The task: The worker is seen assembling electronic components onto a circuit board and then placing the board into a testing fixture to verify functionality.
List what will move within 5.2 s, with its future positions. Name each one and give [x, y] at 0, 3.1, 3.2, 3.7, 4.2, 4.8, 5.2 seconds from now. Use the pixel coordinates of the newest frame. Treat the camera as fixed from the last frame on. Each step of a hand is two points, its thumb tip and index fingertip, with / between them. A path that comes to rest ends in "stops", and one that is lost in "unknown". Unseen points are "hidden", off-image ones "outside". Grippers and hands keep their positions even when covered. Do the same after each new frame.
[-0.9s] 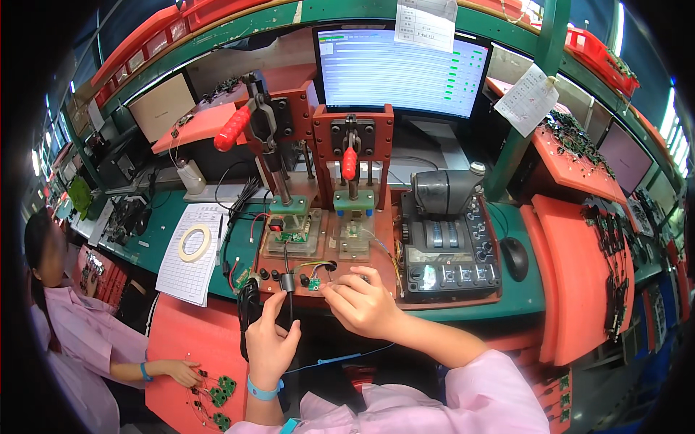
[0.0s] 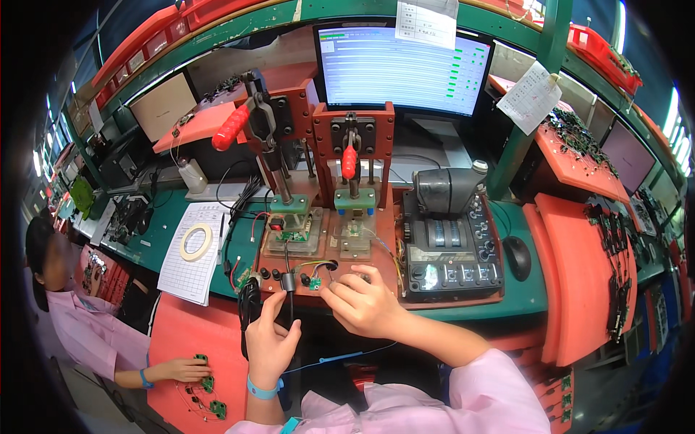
right hand: [337, 297]/[326, 286] [341, 294]/[341, 287] [341, 294]/[342, 288] [347, 294]/[340, 277] [347, 304]/[344, 289] [340, 306]/[339, 288] [340, 309]/[334, 288]

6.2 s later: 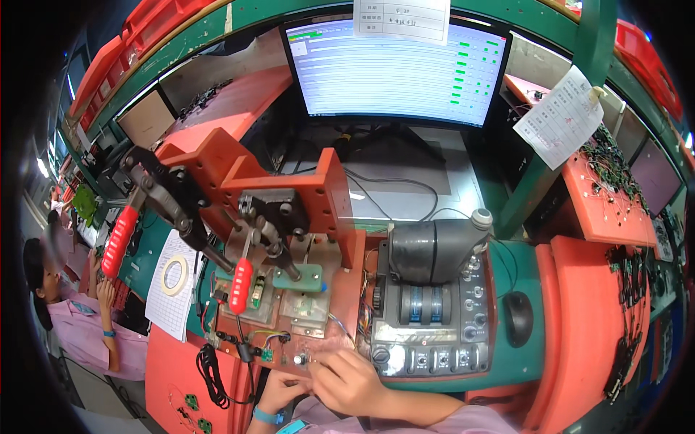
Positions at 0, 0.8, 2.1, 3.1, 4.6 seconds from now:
left hand: [309, 386]/[313, 382] [318, 393]/[320, 381] [317, 386]/[327, 384] [316, 378]/[318, 366] [324, 374]/[325, 358]
right hand: [316, 375]/[311, 364] [318, 376]/[311, 366] [311, 365]/[302, 354] [267, 360]/[258, 347] [269, 370]/[259, 355]

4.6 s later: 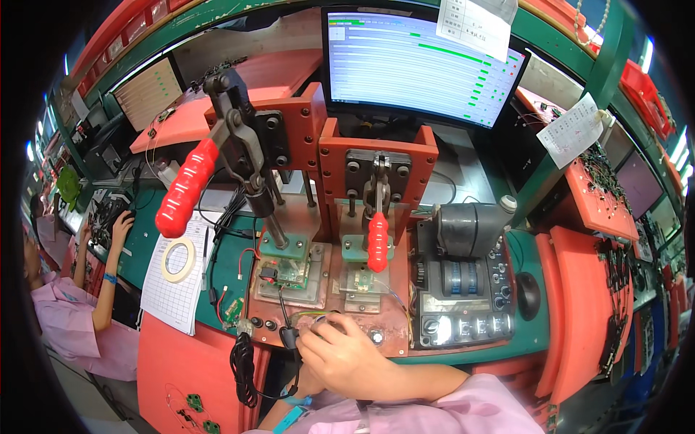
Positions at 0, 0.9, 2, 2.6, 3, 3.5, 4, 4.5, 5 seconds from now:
left hand: [338, 361]/[339, 345] [345, 371]/[348, 367] [345, 361]/[348, 356] [342, 365]/[345, 354] [343, 367]/[347, 362] [348, 370]/[357, 366] stops
right hand: [312, 357]/[302, 341] [337, 351]/[325, 332] [324, 352]/[307, 332] [324, 353]/[313, 334] [332, 350]/[323, 333] [358, 348]/[351, 340] [364, 348]/[360, 343] stops

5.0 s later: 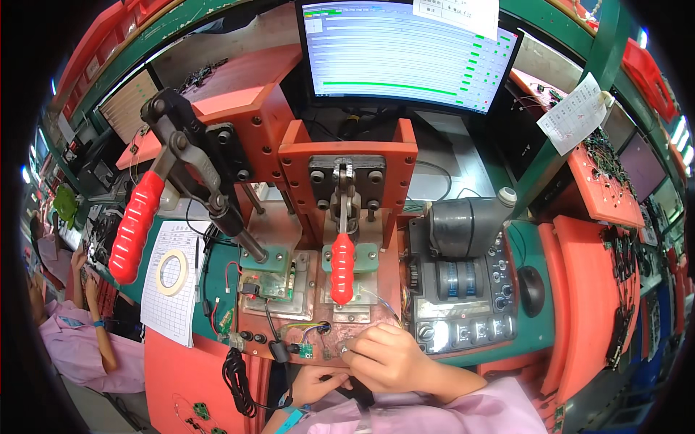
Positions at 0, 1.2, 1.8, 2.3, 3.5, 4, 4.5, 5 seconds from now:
right hand: [355, 360]/[348, 355] [354, 358]/[345, 351] [354, 359]/[342, 349] [354, 358]/[341, 352] [425, 329]/[429, 328] [427, 327]/[431, 323] [428, 327]/[427, 323] [453, 328]/[454, 322]

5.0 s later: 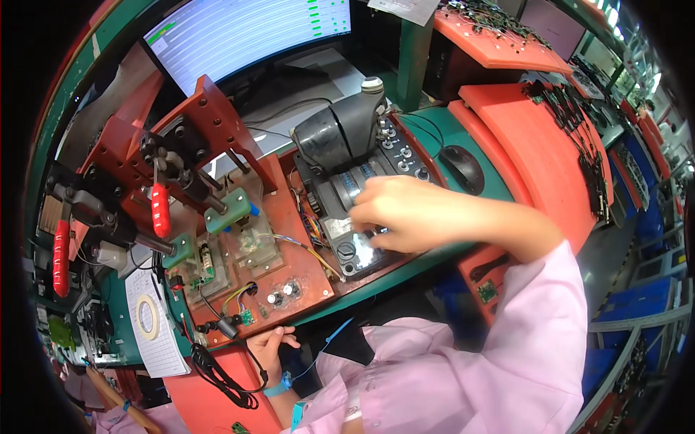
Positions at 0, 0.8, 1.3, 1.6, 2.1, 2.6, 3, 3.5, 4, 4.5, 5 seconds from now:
left hand: [276, 327]/[290, 328] [281, 333]/[291, 335] [281, 333]/[293, 335] [286, 332]/[298, 334] [288, 332]/[299, 334] stops
right hand: [378, 237]/[376, 231] [421, 226]/[419, 220] [426, 228]/[420, 225] [427, 234]/[421, 229] [447, 221]/[443, 218] [435, 194]/[428, 185] [431, 186]/[444, 184] [436, 177]/[427, 171] [443, 175]/[445, 175] [420, 168]/[417, 162] [419, 153]/[417, 153]

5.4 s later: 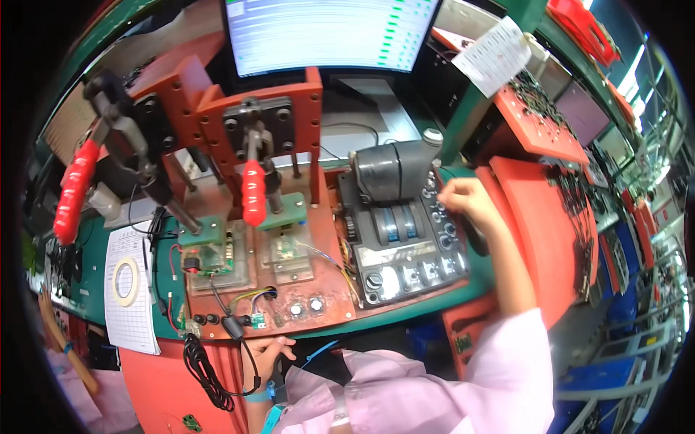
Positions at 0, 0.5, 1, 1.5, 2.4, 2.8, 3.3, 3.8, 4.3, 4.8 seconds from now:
dark grey throttle lever half, plain: [377, 171] [377, 171] [377, 171] [384, 206] [380, 162] [369, 176] [368, 178] stops
dark grey throttle lever half with white-capped knob: [415, 165] [415, 165] [415, 165] [415, 165] [449, 199] [420, 158] stops
left hand: [283, 342]/[293, 345] [284, 340]/[294, 344] [288, 339]/[297, 345] [279, 341]/[291, 346] [276, 341]/[289, 347] [273, 342]/[284, 349] stops
right hand: [441, 204]/[443, 200] [437, 195]/[438, 192] [449, 161]/[452, 144] [366, 220]/[379, 189] [386, 237]/[389, 179] [352, 166]/[364, 150] [340, 151]/[368, 161] [338, 155]/[364, 162] [336, 162]/[352, 156] [336, 161]/[354, 157]

